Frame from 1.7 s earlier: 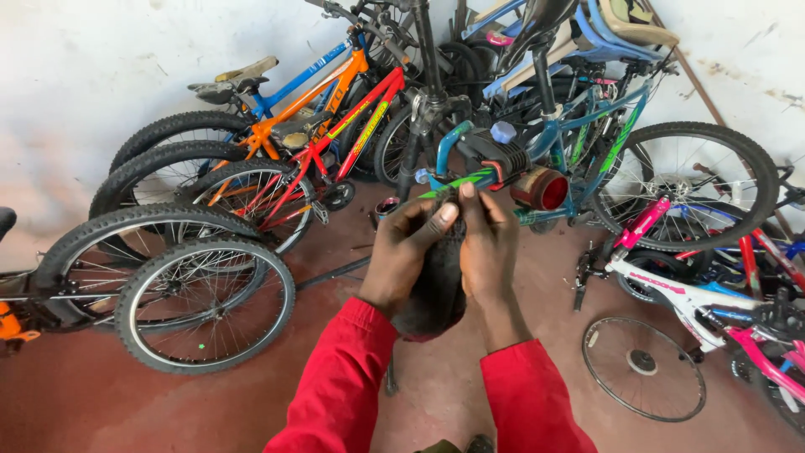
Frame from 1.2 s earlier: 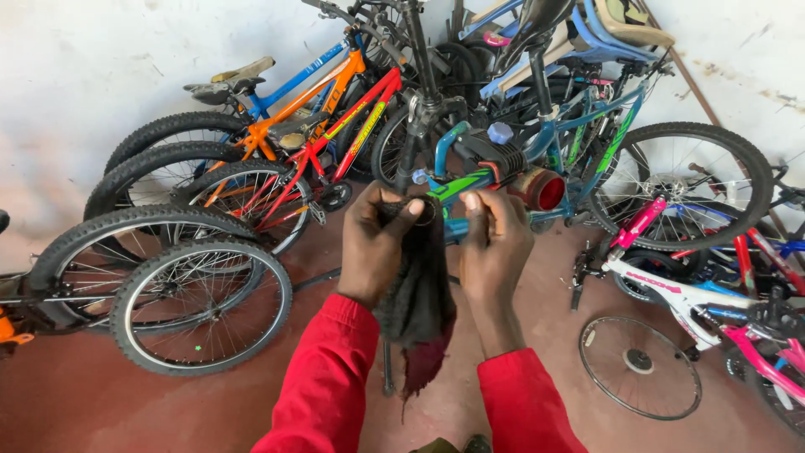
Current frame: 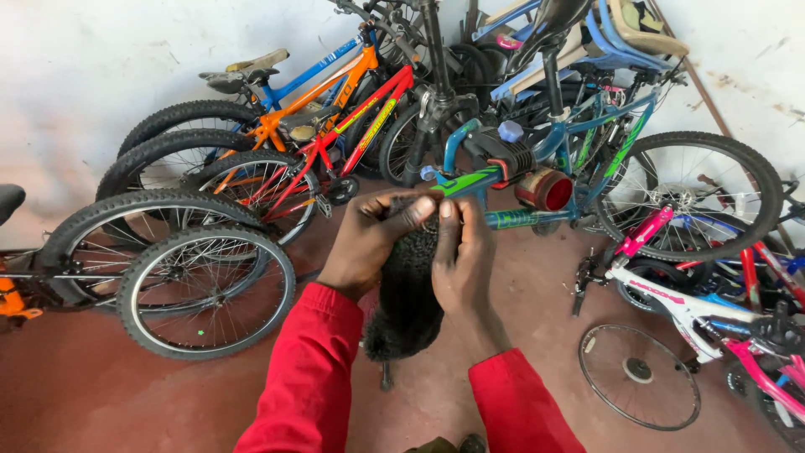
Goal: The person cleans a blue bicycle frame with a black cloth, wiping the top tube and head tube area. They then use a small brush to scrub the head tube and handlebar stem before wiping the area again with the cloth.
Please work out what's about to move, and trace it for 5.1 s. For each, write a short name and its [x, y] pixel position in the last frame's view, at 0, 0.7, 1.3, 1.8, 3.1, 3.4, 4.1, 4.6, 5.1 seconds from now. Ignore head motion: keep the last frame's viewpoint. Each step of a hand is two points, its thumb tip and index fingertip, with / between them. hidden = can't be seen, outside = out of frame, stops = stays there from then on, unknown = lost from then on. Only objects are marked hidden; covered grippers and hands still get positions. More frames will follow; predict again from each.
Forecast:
black cloth: [406, 287] [419, 277] [427, 270] [411, 255] [407, 314] [401, 314] [410, 256] [419, 253] [425, 242]
small metal bearing ring: [431, 220] [425, 204] [431, 201] [410, 197] hidden hidden hidden [413, 195] [417, 196]
left hand: [428, 198]/[432, 186] [403, 189]/[417, 209] [432, 198]/[421, 210] [411, 183]/[409, 191] [413, 187]/[427, 207] [405, 196]/[420, 212] [395, 170]/[417, 172] [413, 168]/[421, 169] [442, 173]/[436, 187]
right hand: [453, 203]/[446, 208] [421, 215]/[417, 209] [433, 217]/[442, 203] [423, 212]/[426, 207] [422, 196]/[429, 197] [414, 209]/[420, 210] [428, 195]/[432, 183] [452, 185]/[444, 190] [464, 175]/[458, 181]

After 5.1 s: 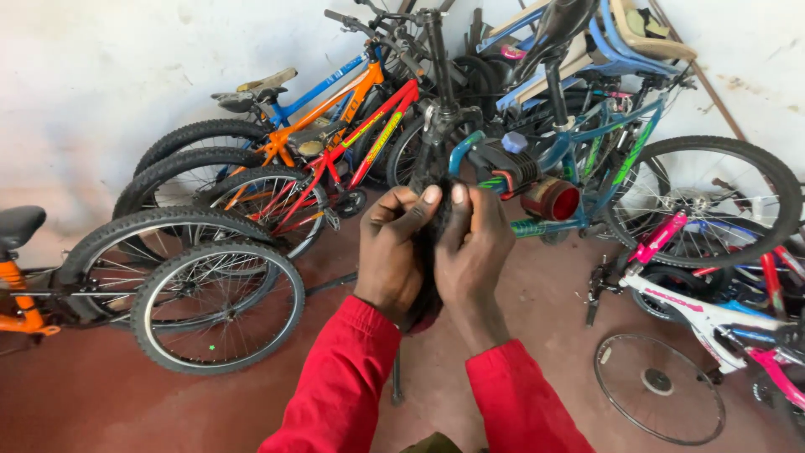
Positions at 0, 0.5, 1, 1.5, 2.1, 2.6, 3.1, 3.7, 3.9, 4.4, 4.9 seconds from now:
black cloth: [428, 258] [423, 287] [414, 278] [420, 288] [422, 293] [422, 265] [431, 218] [422, 221] [412, 211] [405, 291] [429, 281]
small metal bearing ring: [419, 211] [423, 211] [427, 212] [439, 207] [455, 201] [438, 203] hidden hidden hidden hidden [456, 224]
left hand: [442, 189]/[437, 203] [426, 184]/[420, 202] [422, 198]/[412, 205] [426, 191]/[420, 197] [430, 248]/[420, 252] [404, 196]/[415, 208] [415, 203]/[429, 184] [393, 210]/[413, 198] [400, 210]/[414, 205] [421, 221]/[421, 234] [407, 225]/[411, 246]
right hand: [464, 190]/[459, 196] [438, 198]/[443, 193] [454, 186]/[447, 201] [437, 203]/[428, 215] [462, 186]/[459, 203] [437, 208]/[452, 213] [418, 235]/[420, 224] [415, 257]/[403, 221] [402, 244]/[396, 211] [435, 219]/[436, 215] [459, 218]/[468, 211]

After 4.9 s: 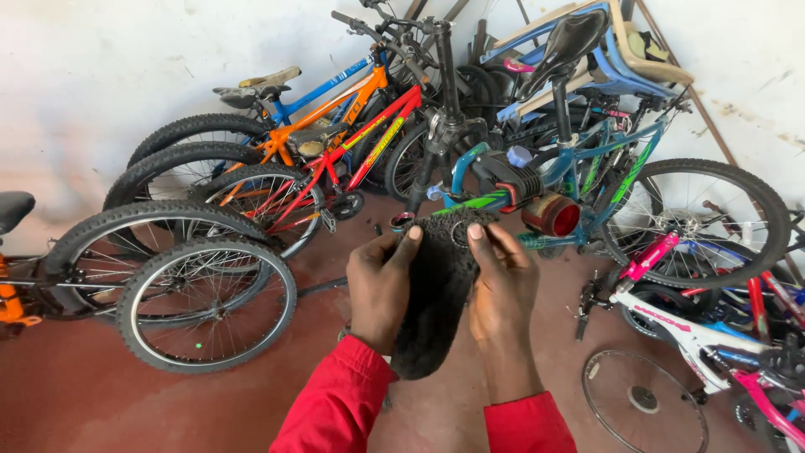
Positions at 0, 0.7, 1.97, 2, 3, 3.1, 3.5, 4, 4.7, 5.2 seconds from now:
black cloth: [434, 292] [416, 318] [427, 319] [427, 319] [440, 332] [432, 333] [426, 315] [420, 322] [427, 320] [434, 303]
small metal bearing ring: [464, 235] hidden [437, 245] [435, 245] [447, 243] [442, 242] [441, 242] [437, 240] stops
left hand: [414, 234]/[417, 255] [410, 232]/[422, 234] [419, 225]/[434, 249] [418, 225]/[432, 249] [440, 235]/[433, 251] [443, 238]/[425, 252] [449, 246]/[434, 258] [427, 226]/[420, 244] [419, 217]/[425, 248] [437, 232]/[436, 254]
right hand: [467, 230]/[476, 223] [433, 253]/[439, 255] [476, 250]/[479, 249] [479, 252]/[481, 249] [473, 257]/[472, 241] [457, 272]/[465, 244] [450, 253]/[449, 250] [450, 252]/[437, 241] [454, 251]/[449, 247] [466, 247]/[453, 252]

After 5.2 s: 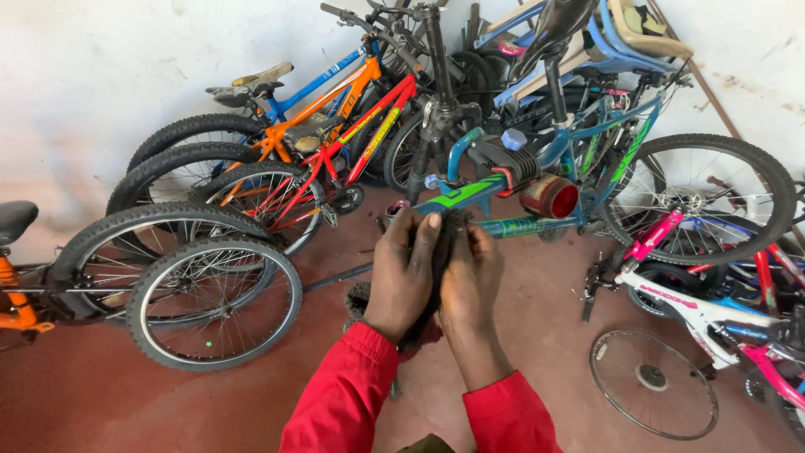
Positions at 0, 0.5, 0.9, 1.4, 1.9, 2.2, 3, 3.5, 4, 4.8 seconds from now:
black cloth: [431, 287] [425, 316] [430, 298] [424, 304] [409, 344] [419, 314] [397, 330] [416, 316] [422, 282] [410, 293]
small metal bearing ring: [429, 224] [432, 226] [435, 227] [433, 235] [432, 242] [431, 246] [427, 247] [424, 248] [433, 232] [402, 217]
left hand: [431, 217]/[431, 239] [440, 229]/[430, 238] [422, 219]/[427, 232] [434, 233]/[438, 232] [400, 215]/[410, 228] [418, 217]/[425, 234] [392, 214]/[400, 229] [422, 219]/[428, 235] [426, 223]/[437, 215] [397, 207]/[399, 218]
right hand: [461, 230]/[449, 236] [462, 226]/[457, 225] [464, 229]/[450, 224] [458, 240]/[451, 253] [416, 255]/[425, 266] [449, 220]/[441, 236] [418, 244]/[424, 258] [450, 228]/[439, 249] [442, 225]/[450, 230] [401, 238]/[413, 240]

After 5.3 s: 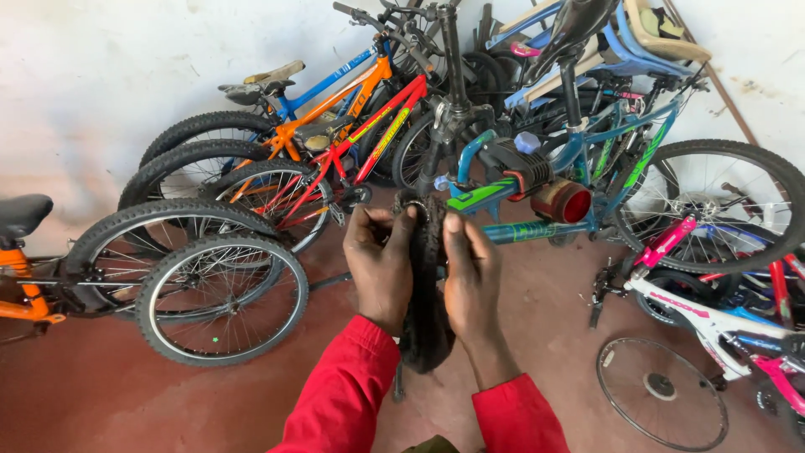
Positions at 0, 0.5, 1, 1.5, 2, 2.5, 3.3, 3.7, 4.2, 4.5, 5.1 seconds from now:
black cloth: [425, 287] [424, 292] [422, 287] [411, 308] [414, 310] [392, 293] [394, 290] [395, 291] [399, 297] [398, 297] [408, 315]
small metal bearing ring: [414, 213] [434, 220] [424, 218] [423, 243] [423, 268] [435, 196] [406, 213] stops
left hand: [412, 210]/[396, 221] [431, 223]/[434, 230] [419, 221]/[422, 227] [390, 234]/[404, 247] [387, 245]/[400, 255] [379, 247]/[384, 262] [391, 207]/[399, 208] [397, 207]/[401, 211] [399, 205]/[417, 230] [410, 208]/[418, 229] [404, 240]/[414, 247]
right hand: [447, 224]/[441, 211] [467, 180]/[461, 205] [435, 212]/[431, 222] [415, 248]/[422, 231] [426, 256]/[418, 247] [437, 189]/[436, 190] [403, 217]/[402, 206] [405, 222]/[403, 195] [408, 225]/[405, 203] [407, 226]/[407, 206] [396, 227]/[411, 205]

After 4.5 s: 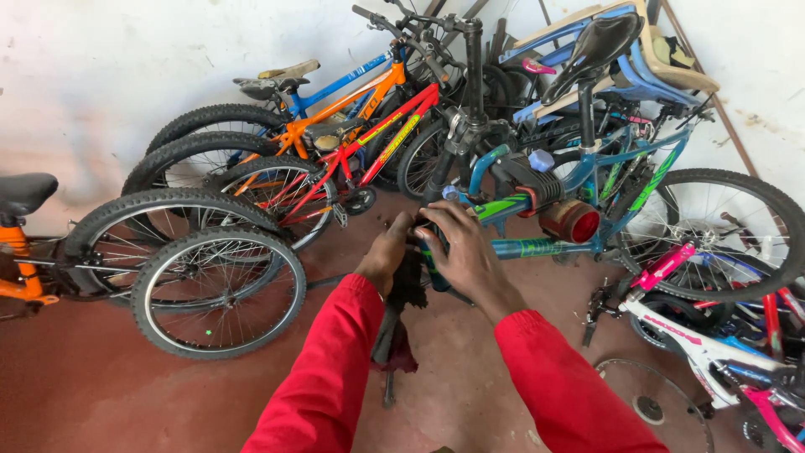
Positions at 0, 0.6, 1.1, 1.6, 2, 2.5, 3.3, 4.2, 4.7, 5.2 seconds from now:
black cloth: [402, 302] [410, 321] [404, 311] [414, 326] [412, 327] [411, 329] [410, 330] [408, 329] [401, 334] [407, 336]
left hand: [421, 214]/[426, 236] [411, 245]/[419, 253] [411, 237]/[420, 234] [430, 259]/[433, 245] [433, 259]/[429, 243] [436, 256]/[426, 238] [438, 256]/[428, 240] [438, 258]/[426, 240] [432, 250]/[404, 209] [435, 254]/[409, 212]
right hand: [418, 232]/[419, 212] [407, 232]/[423, 211] [412, 236]/[420, 208] [408, 233]/[426, 225] [415, 234]/[420, 224] [419, 236]/[422, 221] [412, 220]/[425, 199] [420, 220]/[419, 193] [430, 204]/[426, 188] [434, 222]/[428, 224]

